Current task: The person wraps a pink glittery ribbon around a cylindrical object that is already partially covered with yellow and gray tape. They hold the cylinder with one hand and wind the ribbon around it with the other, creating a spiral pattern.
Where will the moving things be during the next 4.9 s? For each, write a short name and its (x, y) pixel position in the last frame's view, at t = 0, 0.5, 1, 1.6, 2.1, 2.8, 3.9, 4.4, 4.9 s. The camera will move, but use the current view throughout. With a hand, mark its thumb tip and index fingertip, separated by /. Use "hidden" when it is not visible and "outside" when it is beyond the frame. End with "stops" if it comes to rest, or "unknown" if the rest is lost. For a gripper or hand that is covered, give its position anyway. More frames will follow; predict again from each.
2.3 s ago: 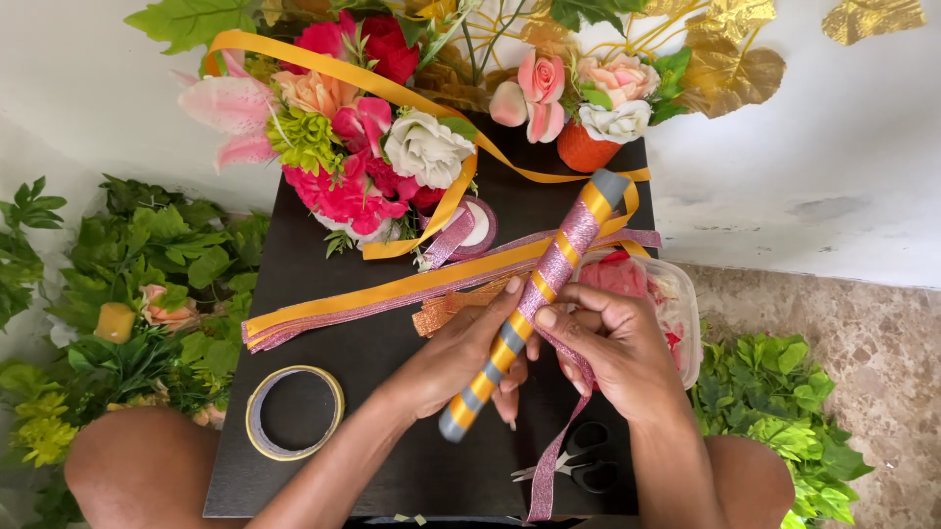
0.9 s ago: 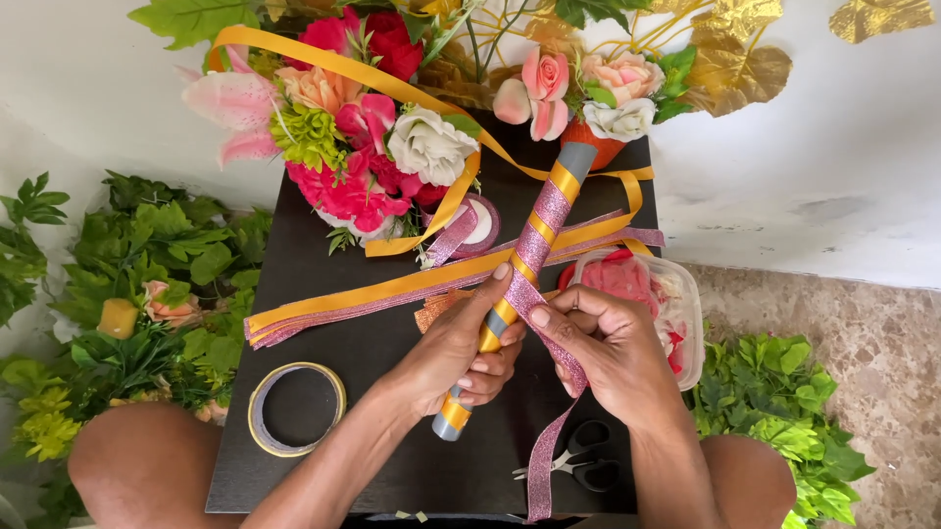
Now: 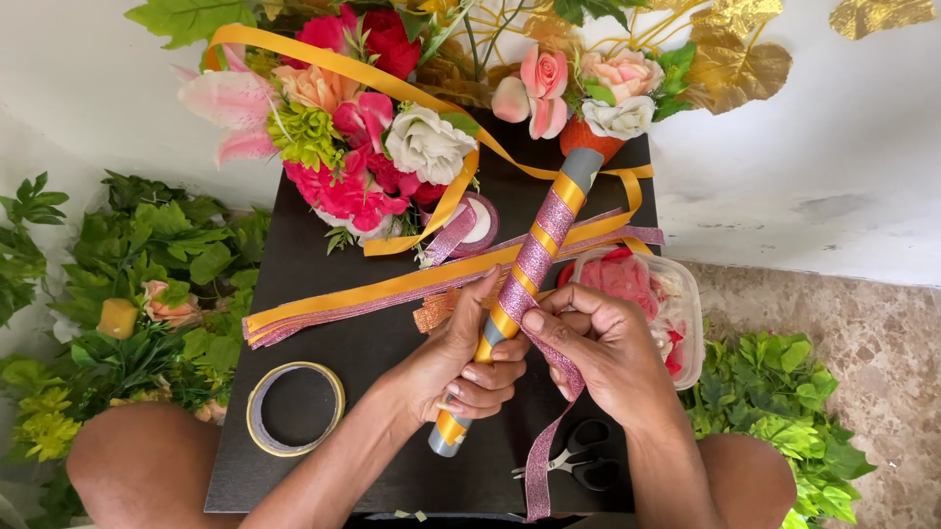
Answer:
gray tube with yellow spiral stripes: (515, 300) (517, 310) (534, 299) (539, 289) (518, 269) (521, 276) (522, 286) (527, 292) (529, 294)
left hand: (480, 261)/(499, 353) (478, 273)/(489, 364) (519, 269)/(526, 363) (533, 285)/(527, 354) (505, 258)/(509, 338) (504, 259)/(509, 342) (499, 265)/(499, 348) (500, 275)/(491, 354) (508, 275)/(510, 365)
right hand: (525, 319)/(527, 327) (526, 328)/(515, 320) (539, 319)/(530, 312) (541, 309)/(533, 302) (537, 311)/(532, 320) (533, 313)/(532, 327) (529, 317)/(530, 330) (530, 323)/(525, 310) (534, 321)/(526, 315)

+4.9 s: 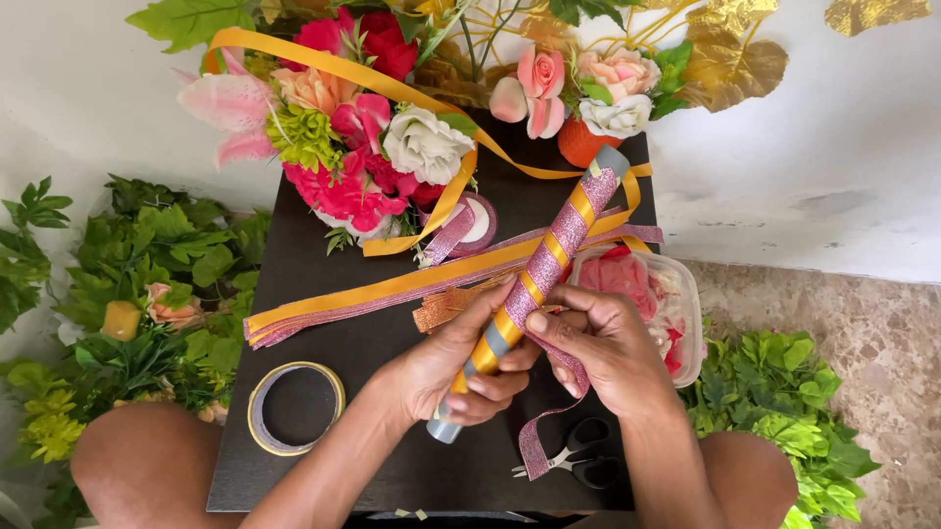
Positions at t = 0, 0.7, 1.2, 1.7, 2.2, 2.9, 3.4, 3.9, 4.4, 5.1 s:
gray tube with yellow spiral stripes: (526, 294) (541, 277) (526, 267) (526, 267) (525, 273) (529, 277) (533, 280) (533, 287) (553, 271) (547, 269)
left hand: (506, 275)/(508, 364) (529, 282)/(517, 355) (512, 267)/(508, 347) (509, 260)/(508, 345) (507, 261)/(509, 347) (503, 264)/(502, 350) (502, 271)/(498, 359) (501, 277)/(493, 360) (526, 281)/(532, 358) (527, 279)/(519, 356)
right hand: (532, 320)/(524, 315) (535, 307)/(529, 304) (530, 316)/(533, 333) (533, 315)/(533, 330) (532, 312)/(532, 328) (529, 311)/(532, 331) (529, 325)/(529, 334) (525, 325)/(516, 317) (534, 305)/(529, 300) (533, 312)/(527, 302)

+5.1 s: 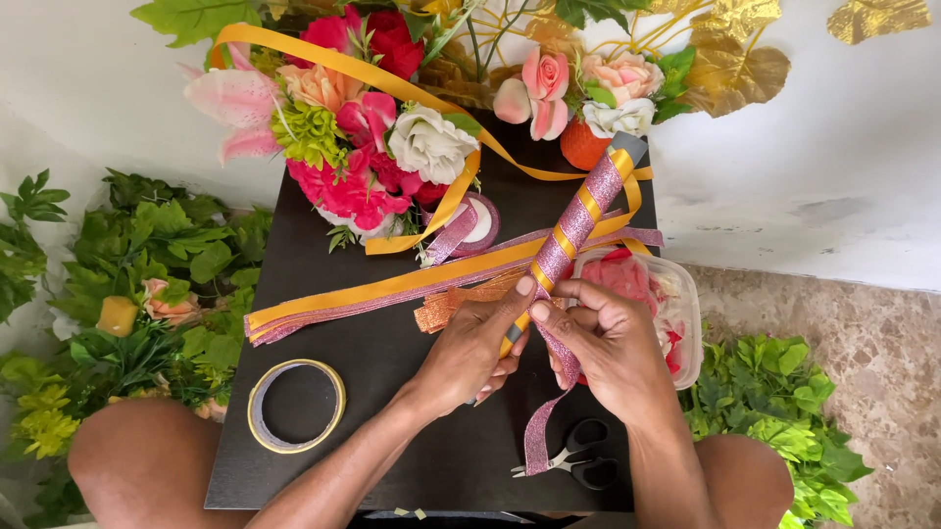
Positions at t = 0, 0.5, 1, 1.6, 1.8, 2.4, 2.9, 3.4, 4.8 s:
gray tube with yellow spiral stripes: (550, 269) (531, 254) (533, 259) (533, 264) (534, 265) (534, 267) (531, 266) (537, 276) (554, 258)
left hand: (530, 278)/(520, 355) (508, 259)/(508, 343) (507, 257)/(509, 344) (506, 261)/(505, 346) (508, 261)/(504, 346) (508, 269)/(495, 348) (504, 268)/(492, 346) (507, 278)/(488, 357) (526, 277)/(518, 354)
right hand: (535, 311)/(529, 302) (536, 314)/(534, 332) (536, 312)/(534, 333) (531, 314)/(533, 336) (529, 315)/(531, 337) (530, 316)/(533, 336) (529, 317)/(535, 331) (527, 324)/(525, 306) (533, 306)/(530, 298)

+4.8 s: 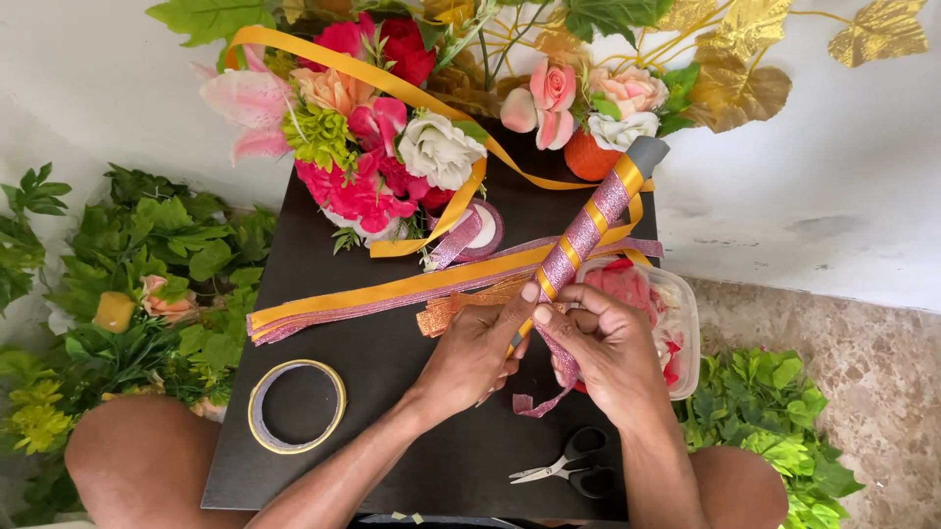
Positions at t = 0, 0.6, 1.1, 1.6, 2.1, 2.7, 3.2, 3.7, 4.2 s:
gray tube with yellow spiral stripes: (560, 267) (536, 259) (535, 259) (540, 261) (551, 265) (567, 260) (577, 254) (572, 254) (548, 248)
left hand: (532, 286)/(521, 361) (515, 269)/(501, 344) (511, 263)/(502, 345) (510, 268)/(502, 351) (513, 278)/(499, 358) (526, 276)/(533, 363) (539, 289)/(536, 358) (532, 285)/(524, 362) (515, 266)/(510, 349)
right hand: (537, 314)/(535, 306) (535, 320)/(526, 336) (535, 316)/(527, 335) (534, 320)/(529, 333) (533, 327)/(532, 309) (541, 321)/(529, 316) (542, 313)/(535, 308) (540, 316)/(534, 307) (538, 320)/(534, 331)

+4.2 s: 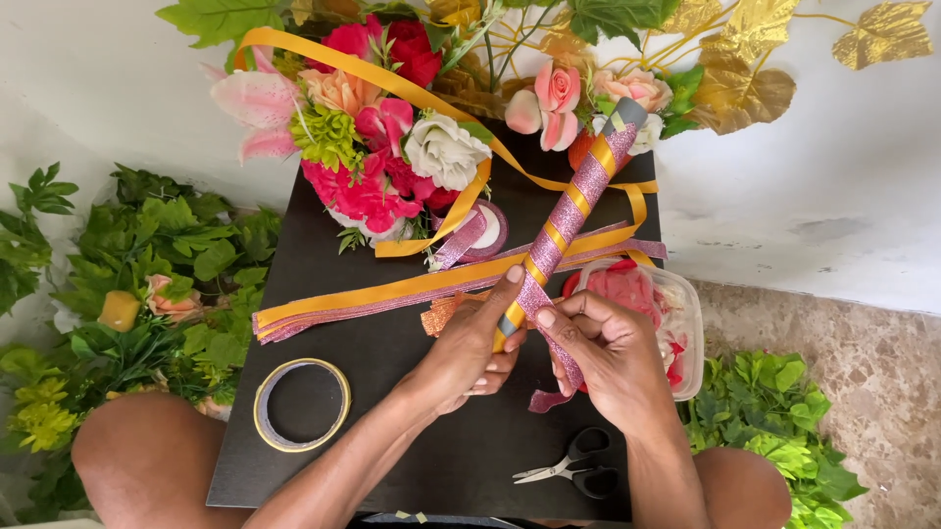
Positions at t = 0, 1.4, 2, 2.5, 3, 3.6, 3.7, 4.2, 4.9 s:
gray tube with yellow spiral stripes: (551, 245) (560, 251) (564, 254) (575, 256) (580, 245) (569, 246) (566, 241) (547, 240) (548, 243)
left hand: (518, 264)/(513, 347) (513, 269)/(503, 350) (514, 275)/(496, 352) (530, 268)/(541, 366) (532, 282)/(534, 357) (530, 282)/(523, 355) (524, 276)/(522, 350) (512, 259)/(512, 338) (508, 263)/(506, 339)
right hand: (541, 317)/(537, 329) (537, 320)/(536, 334) (535, 321)/(527, 314) (543, 321)/(532, 309) (543, 312)/(535, 303) (539, 317)/(534, 315) (536, 321)/(533, 331) stops

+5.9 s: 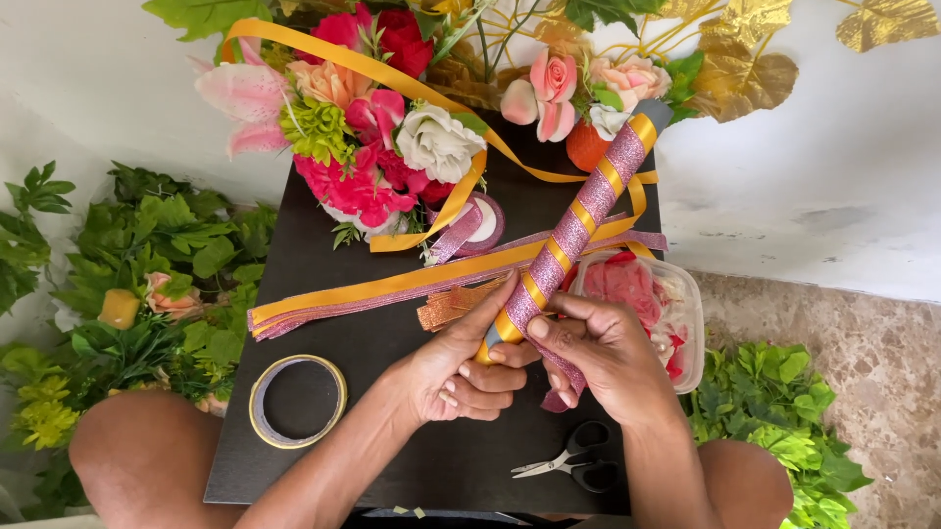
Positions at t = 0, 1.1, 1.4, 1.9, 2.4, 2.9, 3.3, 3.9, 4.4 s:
gray tube with yellow spiral stripes: (562, 248) (569, 232) (545, 219) (544, 222) (548, 227) (557, 233) (569, 238) (590, 220) (585, 218)
left hand: (504, 274)/(495, 352) (525, 278)/(526, 351) (502, 259)/(510, 332) (501, 251)/(509, 329) (496, 253)/(507, 337) (502, 259)/(503, 345) (503, 269)/(499, 353) (520, 274)/(534, 353) (528, 284)/(539, 346)

